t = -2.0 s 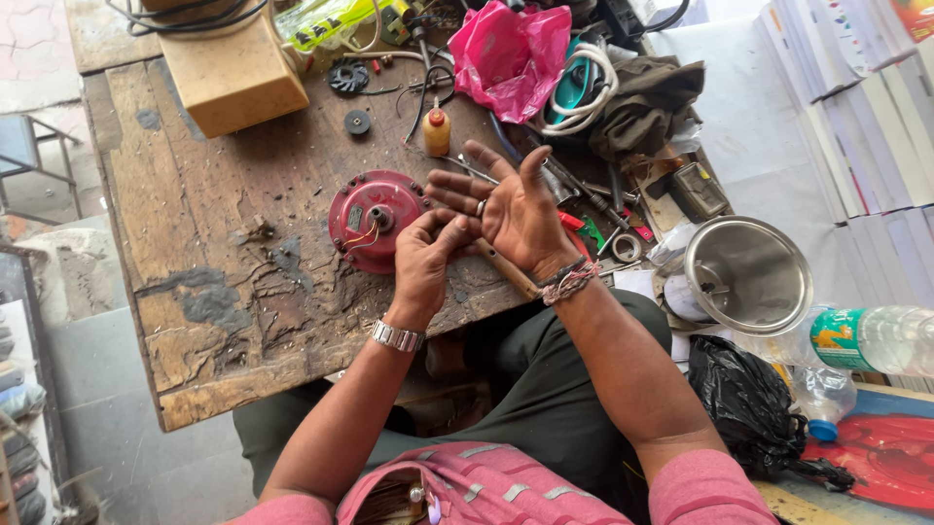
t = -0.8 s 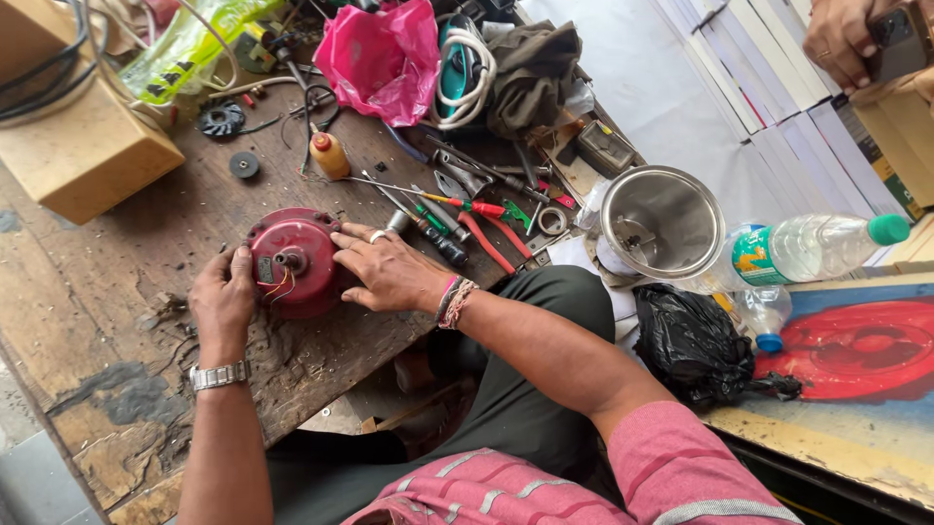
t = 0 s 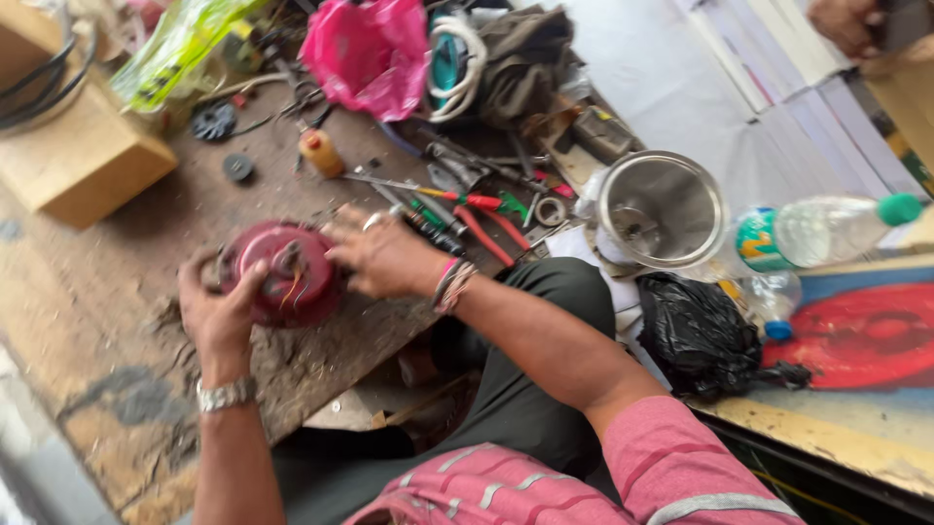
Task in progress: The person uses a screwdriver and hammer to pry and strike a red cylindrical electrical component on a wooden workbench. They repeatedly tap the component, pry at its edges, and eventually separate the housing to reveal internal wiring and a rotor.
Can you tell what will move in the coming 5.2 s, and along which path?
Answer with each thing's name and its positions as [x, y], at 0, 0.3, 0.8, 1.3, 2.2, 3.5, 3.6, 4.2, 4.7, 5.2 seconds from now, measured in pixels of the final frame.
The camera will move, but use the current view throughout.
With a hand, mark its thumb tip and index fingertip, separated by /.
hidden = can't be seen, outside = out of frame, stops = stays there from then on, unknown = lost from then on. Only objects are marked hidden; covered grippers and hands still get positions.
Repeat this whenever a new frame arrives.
red round motor housing: [282, 274] [309, 266] [314, 270] [310, 271] [302, 274] [292, 277] [297, 275] [296, 278] [283, 286] [281, 287]
ball-peen hammer with wooden handle: [400, 249] [399, 248] [397, 240] [423, 221] [421, 233] [415, 223] [411, 222] [483, 173] [517, 166] [449, 201]
left hand: [264, 263]/[213, 249] [327, 249]/[280, 214] [341, 327]/[295, 208] [335, 324]/[283, 199] [337, 323]/[272, 210] [333, 324]/[251, 210] [340, 315]/[259, 213] [322, 334]/[261, 221] [313, 337]/[245, 234] [310, 336]/[239, 228]
right hand: [353, 283]/[332, 244] [397, 241]/[404, 233] [398, 240]/[407, 222] [425, 219]/[424, 217] [435, 221]/[427, 233] [421, 217]/[414, 223] [419, 219]/[414, 226] [497, 176]/[470, 178] [492, 167]/[472, 191] [436, 207]/[425, 218]

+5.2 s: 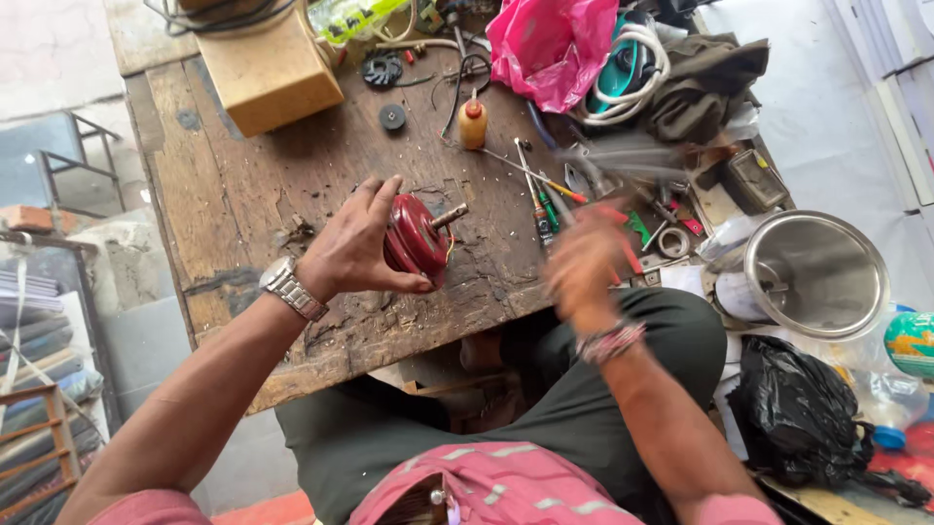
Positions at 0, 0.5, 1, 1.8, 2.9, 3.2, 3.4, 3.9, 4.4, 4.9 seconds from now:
red round motor housing: [414, 239] [404, 245] [405, 245] [410, 250] [434, 240] [432, 241] [435, 238] [404, 224] [435, 235] [428, 241]
ball-peen hammer with wooden handle: [613, 204] [509, 242] [515, 222] [624, 204] [550, 205] [520, 221] [520, 208] [533, 192] [558, 204] [599, 215]
left hand: [423, 292]/[390, 175] [418, 294]/[391, 178] [424, 291]/[398, 166] [417, 299]/[394, 181] [426, 291]/[394, 199] [400, 222]/[372, 201] [426, 209]/[387, 180] [423, 222]/[366, 194] [442, 293]/[411, 176] [437, 296]/[401, 178]
right hand: [580, 207]/[560, 214] [511, 244]/[509, 261] [504, 236]/[501, 248] [581, 198]/[556, 214] [539, 218]/[545, 224] [513, 240]/[531, 226] [513, 228]/[533, 212] [520, 215]/[525, 211] [545, 221]/[544, 234] [547, 238]/[532, 251]

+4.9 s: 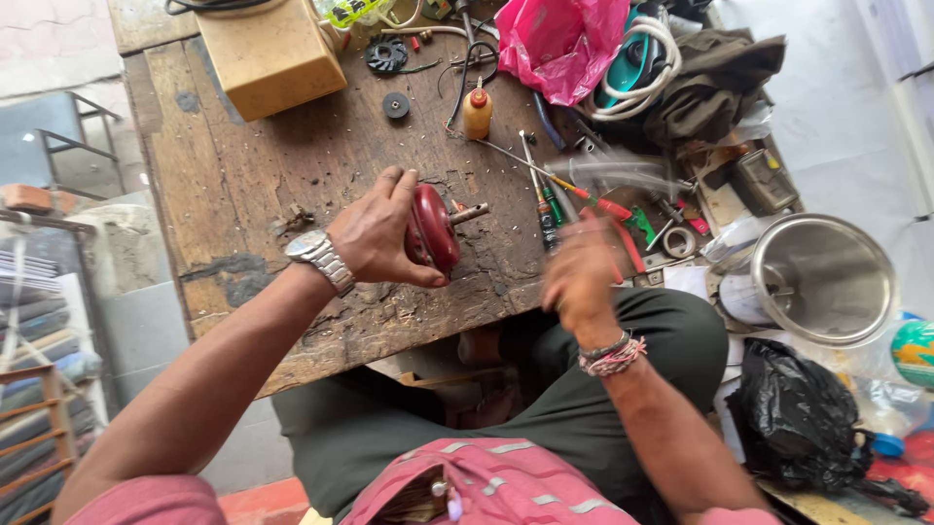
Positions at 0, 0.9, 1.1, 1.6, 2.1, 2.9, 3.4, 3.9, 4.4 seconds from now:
red round motor housing: [430, 230] [407, 236] [402, 240] [395, 249] [392, 252] [390, 257] [382, 255] [369, 265] [405, 271]
ball-peen hammer with wooden handle: [606, 209] [509, 241] [547, 207] [676, 182] [514, 230] [561, 203] [553, 193] [612, 174] [520, 226]
left hand: [439, 286]/[405, 165] [424, 284]/[390, 186] [421, 289]/[376, 180] [404, 307]/[369, 186] [398, 308]/[364, 195] [396, 316]/[362, 186] [396, 306]/[351, 191] [377, 315]/[332, 212] [400, 321]/[353, 230]
right hand: [552, 231]/[536, 244] [506, 248]/[512, 262] [542, 220]/[530, 232] [674, 194]/[629, 188] [521, 231]/[509, 253] [564, 212]/[550, 228] [544, 213]/[538, 235] [595, 193]/[570, 202] [509, 243]/[525, 249]

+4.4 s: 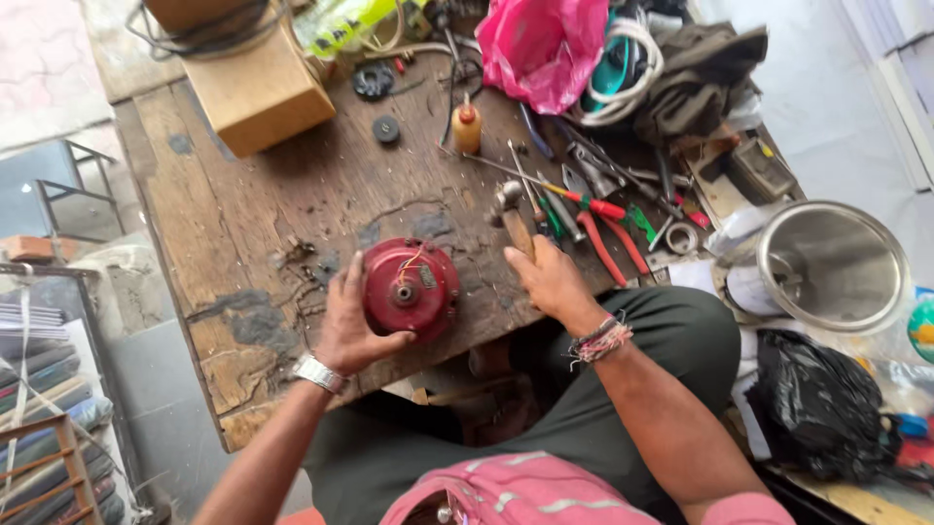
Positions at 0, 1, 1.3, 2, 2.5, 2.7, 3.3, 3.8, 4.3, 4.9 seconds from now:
red round motor housing: [409, 289] [449, 232] [453, 236] [480, 236] [454, 192] [457, 198] [470, 212] stops
long screwdriver with red, yellow and green handle: [553, 187] [553, 187] [553, 187] [553, 185] [558, 184] [572, 174] [592, 244] [609, 248] [586, 265] [506, 217]
left hand: [408, 340]/[353, 253] [460, 231]/[435, 175] [461, 233]/[439, 184] [503, 257]/[457, 171] [456, 149]/[413, 122] [487, 197]/[412, 129] [503, 236]/[431, 152] [500, 232]/[429, 153] [500, 228]/[424, 152] [491, 234]/[421, 156]
right hand: [510, 252]/[527, 256] [485, 219]/[507, 230] [505, 229]/[516, 235] [566, 203]/[579, 176] [581, 196]/[588, 178] [599, 190]/[632, 169] [633, 248]/[717, 224] [652, 248]/[730, 241] [614, 279]/[674, 260] [627, 157]/[575, 199]

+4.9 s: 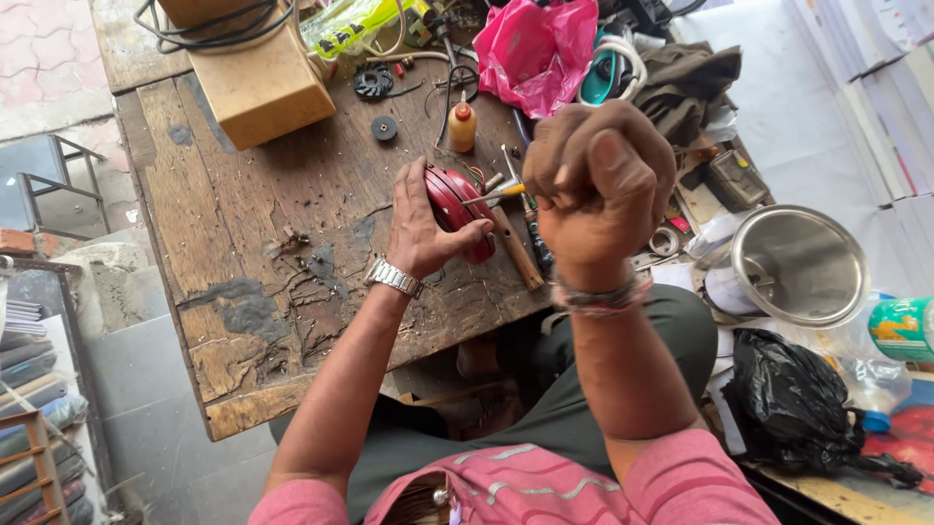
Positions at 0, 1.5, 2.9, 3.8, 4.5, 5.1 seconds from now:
red round motor housing: [458, 211] [447, 249] [410, 202] [417, 204] [401, 193] [399, 194]
long screwdriver with red, yellow and green handle: [505, 191] [540, 343] [504, 286] [510, 290] [506, 283] [499, 280]
left hand: [484, 232]/[418, 156] [489, 277]/[393, 239] [403, 175]/[402, 151] [408, 165]/[409, 152] [401, 156]/[398, 143] [398, 159]/[396, 146]
right hand: [614, 142]/[566, 184] [587, 393]/[575, 338] [518, 303]/[518, 302] [519, 312]/[517, 303] [519, 305]/[519, 290] [514, 303]/[516, 278]

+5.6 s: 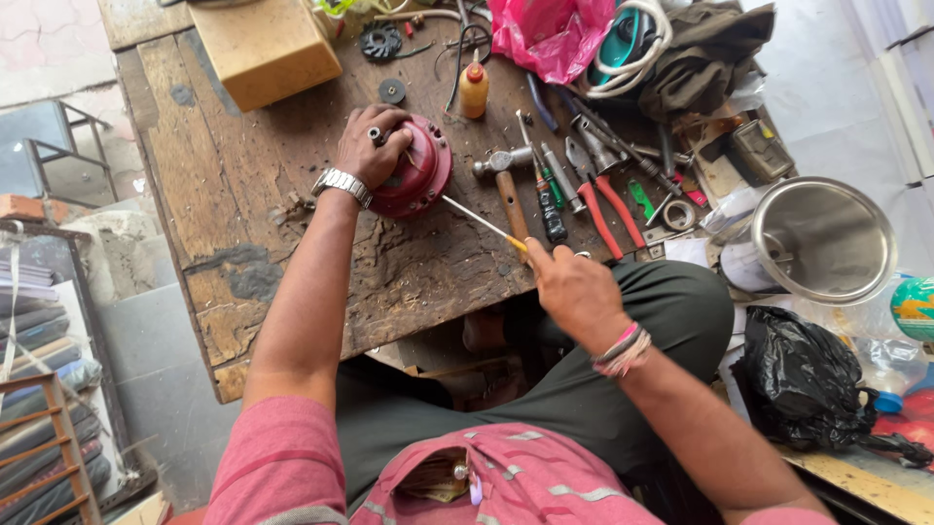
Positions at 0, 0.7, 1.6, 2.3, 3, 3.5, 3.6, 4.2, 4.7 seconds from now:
red round motor housing: [409, 166] [414, 161] [421, 150] [421, 151] [424, 154] [427, 167] stops
long screwdriver with red, yellow and green handle: [514, 242] [517, 246] [531, 241] [529, 246] [535, 221] [550, 193] [556, 199] stops
left hand: [411, 130]/[410, 114] [417, 115]/[414, 106] [418, 116]/[410, 104] [419, 115]/[411, 104] [426, 113]/[418, 99] [427, 155]/[370, 107] [424, 194]/[355, 157] [443, 250]/[379, 203] [444, 245]/[380, 201]
right hand: [532, 269]/[531, 245] [529, 266]/[530, 246] [543, 268]/[541, 246] [540, 270]/[540, 248] [550, 238]/[549, 223] [547, 193]/[549, 170] [530, 144]/[525, 124] outside [517, 10]/[527, 4]

